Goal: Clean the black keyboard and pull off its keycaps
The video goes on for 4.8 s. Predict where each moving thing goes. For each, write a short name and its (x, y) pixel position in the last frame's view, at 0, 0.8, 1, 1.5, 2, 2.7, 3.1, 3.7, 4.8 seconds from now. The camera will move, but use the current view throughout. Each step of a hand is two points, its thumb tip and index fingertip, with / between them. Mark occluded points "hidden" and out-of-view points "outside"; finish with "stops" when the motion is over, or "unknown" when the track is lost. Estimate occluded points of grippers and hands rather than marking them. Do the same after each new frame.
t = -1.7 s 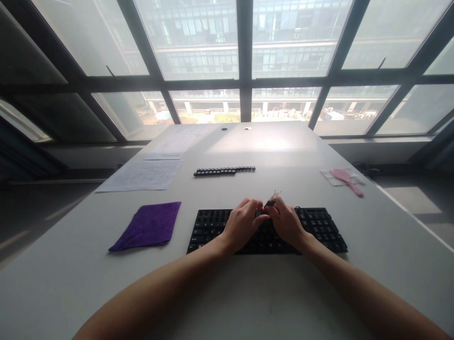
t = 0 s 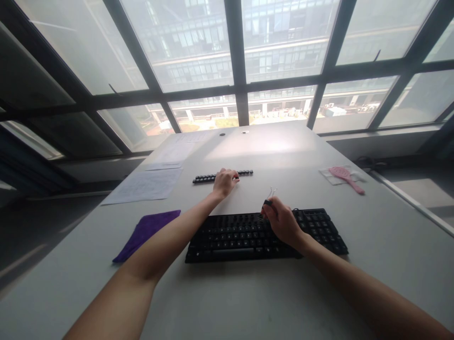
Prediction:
wire keycap puller with black handle: (267, 202) (267, 203) (275, 198) (272, 202) (267, 206) (267, 212) (272, 207) (274, 202) (273, 200)
black keycap: hidden hidden hidden hidden hidden hidden hidden (270, 213) (241, 177)
left hand: (238, 181)/(239, 179) (236, 177)/(236, 174) (239, 176)/(241, 171) (261, 218)/(270, 218) (260, 218)/(268, 221) (269, 222)/(268, 225) (268, 219)/(267, 222) (268, 220)/(273, 220) (241, 179)/(242, 179)
right hand: (266, 207)/(266, 212) (266, 207)/(267, 211) (271, 200)/(272, 205) (271, 206)/(274, 213) (267, 209)/(271, 216) (268, 215)/(268, 222) (270, 211)/(272, 218) (271, 206)/(273, 210) (271, 204)/(272, 209)

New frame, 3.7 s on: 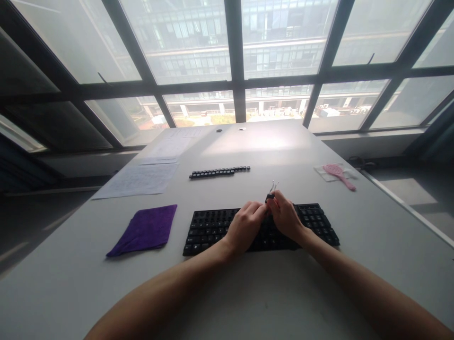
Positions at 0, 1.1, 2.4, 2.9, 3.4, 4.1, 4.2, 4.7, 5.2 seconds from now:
wire keycap puller with black handle: (270, 196) (270, 195) (296, 183) (290, 187) (289, 186) (288, 185) (287, 185) (287, 186) (293, 184)
black keycap: (267, 207) (239, 172) stops
black keycap: hidden hidden hidden (276, 215) (266, 189) (246, 172) stops
left hand: (265, 214)/(269, 214) (237, 174)/(239, 175) (280, 221)/(278, 213) (277, 217)/(277, 216) (266, 189)/(265, 188) (245, 173)/(247, 173) (244, 173)/(247, 173) (242, 171)/(244, 172) (248, 169)/(251, 170)
right hand: (268, 200)/(269, 204) (268, 199)/(268, 204) (296, 182)/(293, 191) (290, 184)/(289, 193) (290, 184)/(288, 193) (287, 184)/(286, 192) (287, 184)/(286, 192) (287, 184)/(286, 192) (291, 181)/(290, 189)

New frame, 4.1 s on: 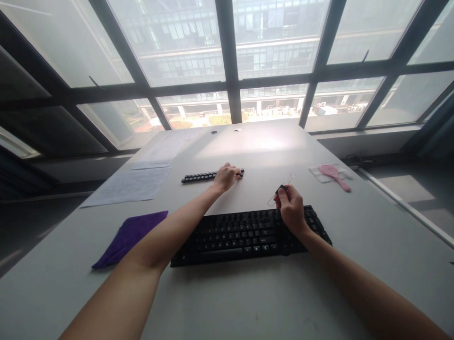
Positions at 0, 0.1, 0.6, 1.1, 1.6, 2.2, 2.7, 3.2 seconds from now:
wire keycap puller with black handle: (280, 189) (280, 189) (280, 189) (286, 187) (283, 197) (274, 205) (274, 210) (280, 206)
left hand: (239, 176)/(242, 176) (238, 175)/(241, 175) (236, 174)/(238, 174) (241, 172)/(244, 173) (264, 216)/(272, 218) (264, 214)/(269, 220) (274, 223)/(274, 224) (276, 219)/(273, 219)
right hand: (279, 187)/(279, 195) (279, 188)/(279, 196) (279, 188)/(279, 196) (284, 184)/(282, 193) (279, 199)/(283, 208) (273, 208)/(276, 215) (274, 213)/(275, 219) (278, 211)/(277, 217)

